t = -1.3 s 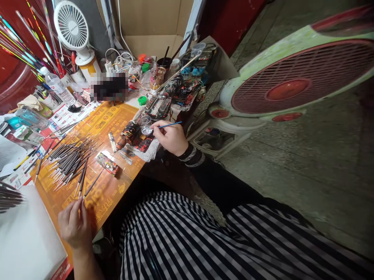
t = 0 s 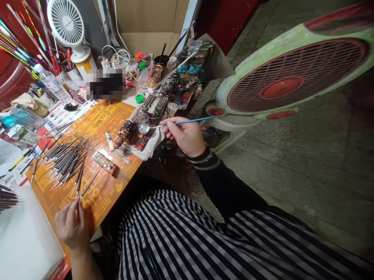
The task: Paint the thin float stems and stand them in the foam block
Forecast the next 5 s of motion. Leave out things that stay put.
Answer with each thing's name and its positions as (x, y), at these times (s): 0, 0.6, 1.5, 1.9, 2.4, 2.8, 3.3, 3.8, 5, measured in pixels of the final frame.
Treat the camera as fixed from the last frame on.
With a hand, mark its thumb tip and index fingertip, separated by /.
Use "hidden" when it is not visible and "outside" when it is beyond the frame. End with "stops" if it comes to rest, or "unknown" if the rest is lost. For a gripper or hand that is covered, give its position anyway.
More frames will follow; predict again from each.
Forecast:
blue-handled paintbrush: (186, 121) (186, 125) (134, 171) (134, 171) (134, 172) (134, 172) (129, 194) (127, 195) (126, 194)
right hand: (165, 121)/(161, 124) (169, 125)/(165, 127) (129, 170)/(121, 164) (129, 170)/(120, 165) (129, 170)/(120, 164) (129, 170)/(120, 164) (121, 190)/(111, 188) stops

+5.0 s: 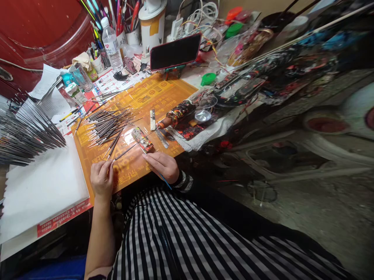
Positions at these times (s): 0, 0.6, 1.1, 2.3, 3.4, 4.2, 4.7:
blue-handled paintbrush: (157, 170) (143, 187) (137, 188) (138, 188) (139, 188) (141, 194) (140, 194)
thin dark float stem: (124, 152) (125, 155) (126, 156) (126, 156) (126, 156) (56, 157) (54, 141)
left hand: (112, 165)/(112, 161) (113, 166)/(114, 162) (114, 167)/(115, 164) (114, 166)/(115, 164) (114, 167)/(115, 165) (66, 165)/(68, 166) (62, 156)/(65, 155)
right hand: (150, 163)/(143, 156) (137, 179)/(128, 175) (132, 180)/(122, 177) (132, 181)/(121, 179) (132, 183)/(122, 180) (134, 186)/(124, 186) (134, 187)/(124, 185)

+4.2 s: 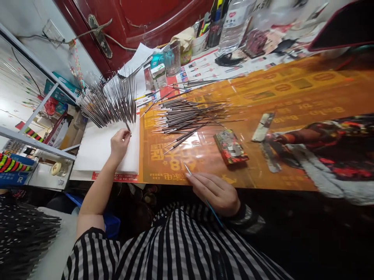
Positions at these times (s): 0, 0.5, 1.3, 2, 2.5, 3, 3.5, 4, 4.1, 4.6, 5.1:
blue-handled paintbrush: (203, 195) (203, 194) (208, 196) (288, 172) (272, 158) (273, 158) (275, 157) (309, 179) (306, 177) (307, 175) (268, 186)
thin dark float stem: (126, 123) (125, 110) hidden hidden hidden hidden hidden hidden hidden hidden hidden
thin dark float stem: (182, 141) (182, 141) (182, 141) (193, 142) (195, 141) (192, 141) (191, 140) (196, 140) stops
left hand: (130, 133)/(131, 134) (126, 125)/(128, 125) (160, 147)/(159, 146) (176, 147)/(176, 147) (172, 147)/(176, 143) (171, 147)/(174, 144) (169, 147)/(173, 143) (173, 146)/(176, 144) stops
right hand: (194, 183)/(186, 176) (194, 183)/(188, 175) (196, 182)/(189, 174) (267, 161)/(265, 144) (264, 149)/(264, 127) (265, 148)/(266, 126) (270, 148)/(267, 127) (287, 166)/(282, 149) (285, 166)/(287, 148) (284, 163)/(294, 144) (250, 172)/(253, 158)

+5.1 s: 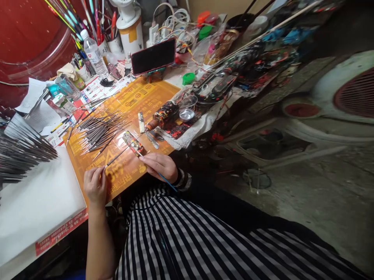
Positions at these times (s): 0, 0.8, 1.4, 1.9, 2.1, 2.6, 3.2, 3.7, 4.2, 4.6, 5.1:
blue-handled paintbrush: (156, 171) (150, 172) (150, 172) (136, 191) (133, 193) (131, 194) (131, 193) (131, 194) (131, 193) (130, 193) (136, 197)
right hand: (148, 165)/(141, 158) (142, 166)/(134, 160) (142, 166)/(133, 161) (129, 186)/(118, 182) (126, 187)/(115, 185) (126, 187)/(114, 183) (127, 187)/(115, 183) (126, 187)/(114, 184) (126, 187)/(114, 184) (127, 187)/(114, 184) (130, 191)/(118, 190)

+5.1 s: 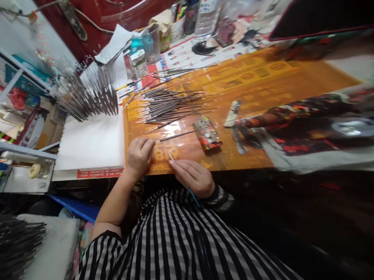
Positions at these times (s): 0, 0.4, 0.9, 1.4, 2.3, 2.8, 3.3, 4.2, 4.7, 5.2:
blue-handled paintbrush: (184, 180) (184, 183) (184, 184) (184, 183) (201, 186) (290, 198) (357, 216) hidden hidden outside
thin dark float stem: (175, 136) (105, 115) (97, 105) hidden hidden hidden hidden hidden hidden hidden
white foam block with stems: (91, 137) (91, 137) (91, 137) (91, 137) (87, 143) (151, 116) stops
thin dark float stem: hidden hidden hidden hidden hidden hidden hidden hidden (171, 101) (155, 119)
thin dark float stem: hidden hidden hidden hidden hidden hidden hidden hidden (183, 107) (198, 121)
left hand: (152, 144)/(154, 142) (106, 127)/(106, 129) (102, 119)/(103, 119) (102, 125)/(103, 125) (115, 149)/(109, 138) unknown
right hand: (176, 172)/(168, 164) (174, 173)/(168, 168) (174, 173)/(166, 167) (175, 172)/(169, 165) (185, 171)/(179, 164) (253, 175)/(255, 165) (303, 185)/(312, 170) unknown

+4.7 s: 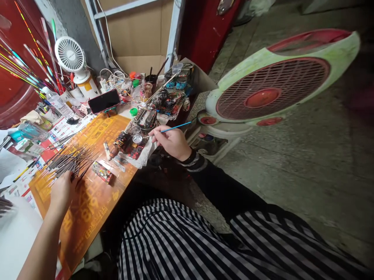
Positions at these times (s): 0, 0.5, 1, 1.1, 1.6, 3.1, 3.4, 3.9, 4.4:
blue-handled paintbrush: (172, 128) (152, 134) (161, 132) (163, 132) (170, 131) (132, 184) (131, 181) (130, 180) (132, 186)
thin dark float stem: (75, 173) (65, 200) (80, 194) (82, 192) (87, 196) stops
thin dark float stem: (85, 172) (94, 180) stops
left hand: (78, 177)/(75, 180) (81, 205)/(75, 198) (80, 210)/(78, 208) (78, 210)/(77, 206) (78, 212)/(77, 208) (79, 212)/(79, 206) stops
right hand: (152, 131)/(150, 136) (142, 136)/(140, 141) (146, 135)/(145, 139) (148, 134)/(146, 138) (152, 134)/(150, 136) (123, 181)/(113, 175) (126, 181)/(117, 176) (125, 180)/(116, 174) (125, 184)/(116, 179)

